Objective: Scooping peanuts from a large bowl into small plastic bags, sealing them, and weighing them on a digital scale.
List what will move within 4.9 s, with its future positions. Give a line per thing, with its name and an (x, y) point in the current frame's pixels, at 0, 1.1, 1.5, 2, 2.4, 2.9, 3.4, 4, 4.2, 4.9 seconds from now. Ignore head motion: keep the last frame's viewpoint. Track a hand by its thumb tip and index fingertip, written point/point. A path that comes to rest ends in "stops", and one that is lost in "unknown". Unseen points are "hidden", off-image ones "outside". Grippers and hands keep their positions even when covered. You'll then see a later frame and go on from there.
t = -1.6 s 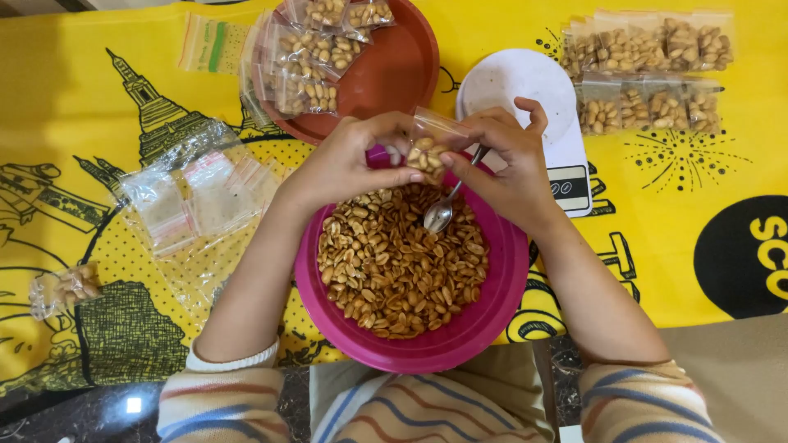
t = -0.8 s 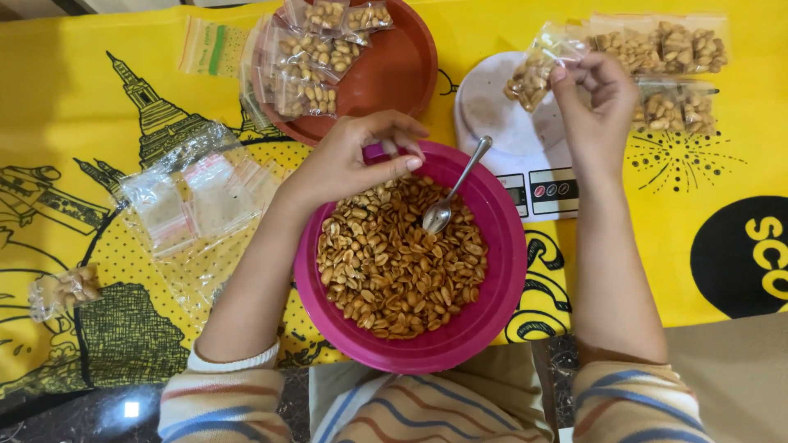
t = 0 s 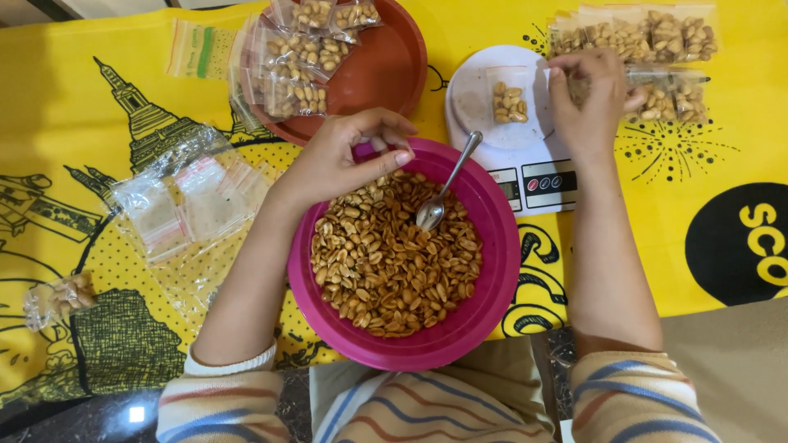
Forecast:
small zip bag filled with peanuts: (510, 97) (510, 97) (510, 97) (510, 97) (507, 99) (502, 116) (509, 103) (442, 165) (427, 177) (423, 170)
left hand: (409, 159)/(415, 133) (410, 158)/(414, 133) (408, 158)/(413, 132) (409, 158)/(413, 133) (409, 159)/(413, 134) (409, 159)/(414, 134) (408, 159)/(414, 134) (411, 176)/(414, 140) (412, 190)/(419, 143) (418, 182)/(416, 171)
right hand: (556, 69)/(552, 64) (533, 82)/(531, 65) (530, 85)/(520, 72) (524, 85)/(520, 67) (520, 87)/(523, 70) (532, 92)/(523, 90) (545, 66)/(539, 68) (470, 129)/(468, 131) (441, 144)/(441, 148) (434, 149)/(434, 147)

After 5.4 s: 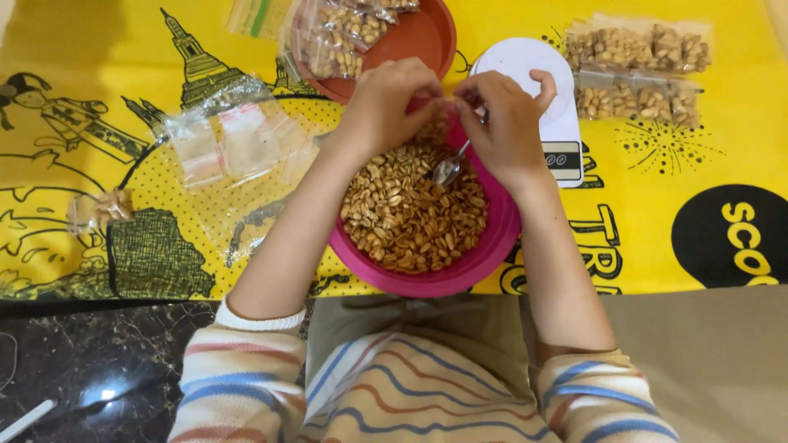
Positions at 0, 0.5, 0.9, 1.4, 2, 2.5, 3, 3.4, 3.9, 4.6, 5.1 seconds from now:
left hand: (442, 102)/(435, 107) (442, 110)/(435, 113) (443, 103)/(440, 104) (443, 110)/(442, 103) (440, 118)/(440, 115) (442, 119)/(439, 116) (443, 114)/(438, 108) (443, 114)/(439, 103) (445, 118)/(440, 111) (442, 129)/(440, 113) (446, 125)/(446, 113)
right hand: (459, 98)/(457, 101) (458, 109)/(456, 108) (454, 97)/(453, 103) (445, 106)/(448, 110) (445, 111)/(445, 108) (445, 113)/(447, 111) (453, 104)/(451, 108) (448, 118)/(450, 109) (446, 118)/(447, 113) (445, 116)/(445, 112) (450, 109)/(453, 114)

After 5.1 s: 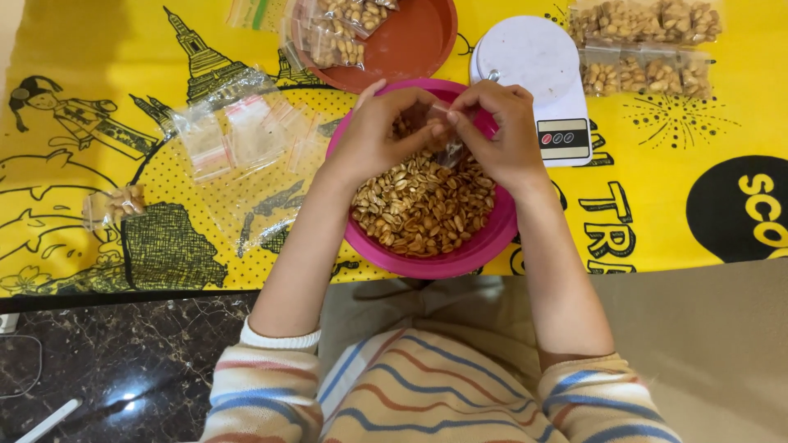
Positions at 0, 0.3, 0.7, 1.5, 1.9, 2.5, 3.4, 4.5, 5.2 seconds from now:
left hand: (443, 130)/(443, 117) (443, 129)/(441, 129) (443, 135)/(439, 131) (445, 145)/(446, 134) (444, 144)/(443, 135) (444, 144)/(441, 138) (444, 147)/(435, 143) (445, 148)/(433, 145) (445, 148)/(445, 137)
right hand: (447, 113)/(451, 119) (444, 117)/(444, 103) (446, 116)/(443, 116) (449, 111)/(444, 110) (453, 109)/(452, 115) (451, 111)/(455, 119) (455, 111)/(451, 115) stops

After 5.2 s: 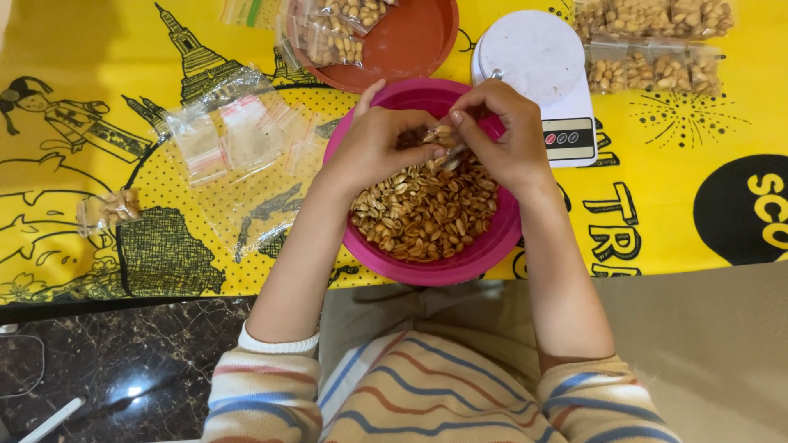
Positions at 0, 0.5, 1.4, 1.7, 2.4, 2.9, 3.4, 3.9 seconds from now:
small zip bag filled with peanuts: (442, 133) (437, 100) (539, 45) (680, 35) (681, 67) (673, 65) (662, 69) (662, 69)
left hand: (446, 150)/(446, 139) (444, 120)/(425, 120) (445, 130)/(444, 99) (446, 130)/(444, 106) (442, 133)/(443, 114) (440, 132)/(444, 117) (382, 135)/(396, 107) (281, 228)/(286, 217)
right hand: (454, 112)/(452, 115) (440, 132)/(440, 126) (542, 60)/(570, 19) (684, 43)/(718, 14) (653, 71)/(649, 65) (640, 73)/(640, 62) (629, 156)/(630, 136) (573, 220)/(570, 214)

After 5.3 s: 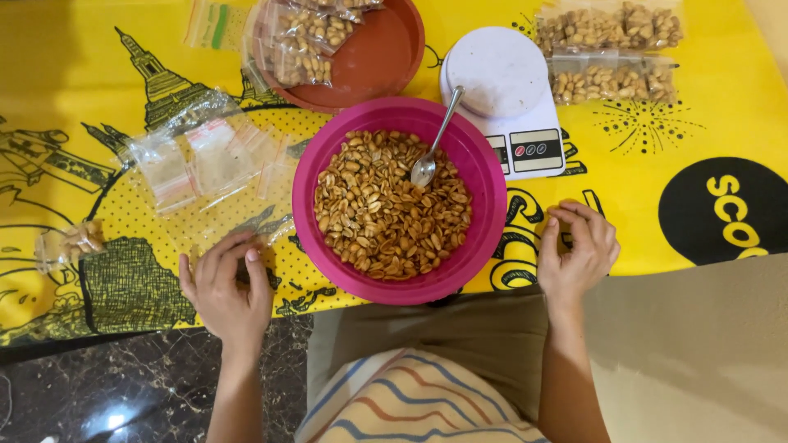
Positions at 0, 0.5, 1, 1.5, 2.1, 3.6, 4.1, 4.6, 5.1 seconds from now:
small empty clear zip bag: hidden hidden hidden hidden hidden (256, 149) (263, 163) (285, 166) (393, 180)
large pink bowl of peanuts: (399, 201) (399, 201) (399, 201) (399, 201) (399, 201) (399, 201) (392, 191) (384, 182) (381, 177)
left hand: (251, 247)/(258, 252) (247, 250)/(255, 253) (413, 367)/(413, 359) (460, 296)/(463, 288) (407, 270)/(409, 268) (282, 198)/(268, 170) (269, 181)/(274, 178) (270, 167)/(278, 147) (371, 183)/(381, 166)
right hand: (555, 216)/(548, 216) (553, 216)/(549, 216) (554, 213)/(552, 208) (545, 213)/(541, 213) (551, 210)/(545, 211) (518, 234)/(518, 219) (464, 244)/(474, 210) (466, 218)/(459, 191) (464, 178)/(470, 175)

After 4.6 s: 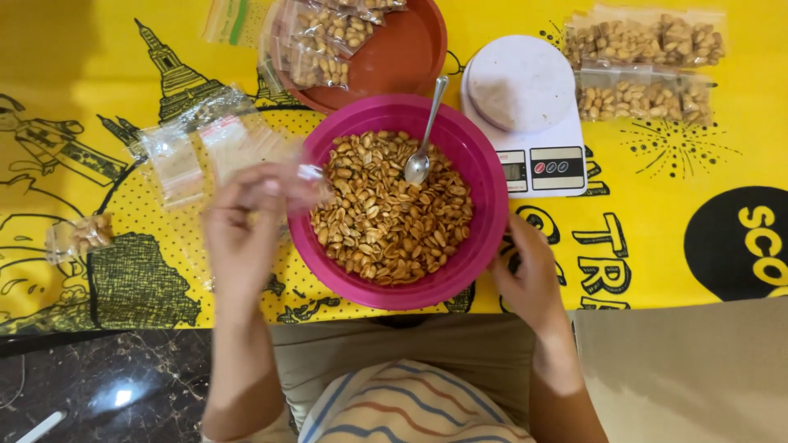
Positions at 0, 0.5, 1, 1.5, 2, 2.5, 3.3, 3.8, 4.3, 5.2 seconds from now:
small empty clear zip bag: (295, 185) (407, 208) (391, 195) (389, 145) (374, 182) (399, 197) (401, 193) (397, 185) (381, 178) (387, 188)
left hand: (281, 187)/(290, 166) (384, 210)/(396, 192) (352, 196)/(368, 164) (355, 198)/(354, 173) (402, 212)/(396, 194) (403, 217)/(400, 210) (397, 215)/(394, 227) (394, 216)/(389, 229) (401, 217)/(398, 215) (350, 190)/(352, 168)
right hand: (481, 244)/(476, 215) (482, 208)/(489, 204) (408, 213)/(408, 206) (406, 157)/(397, 148) (408, 185)/(381, 167) (401, 208)/(392, 175) (412, 216)/(384, 206) (403, 213)/(390, 206) (403, 199)/(395, 203) (418, 174)/(408, 184)

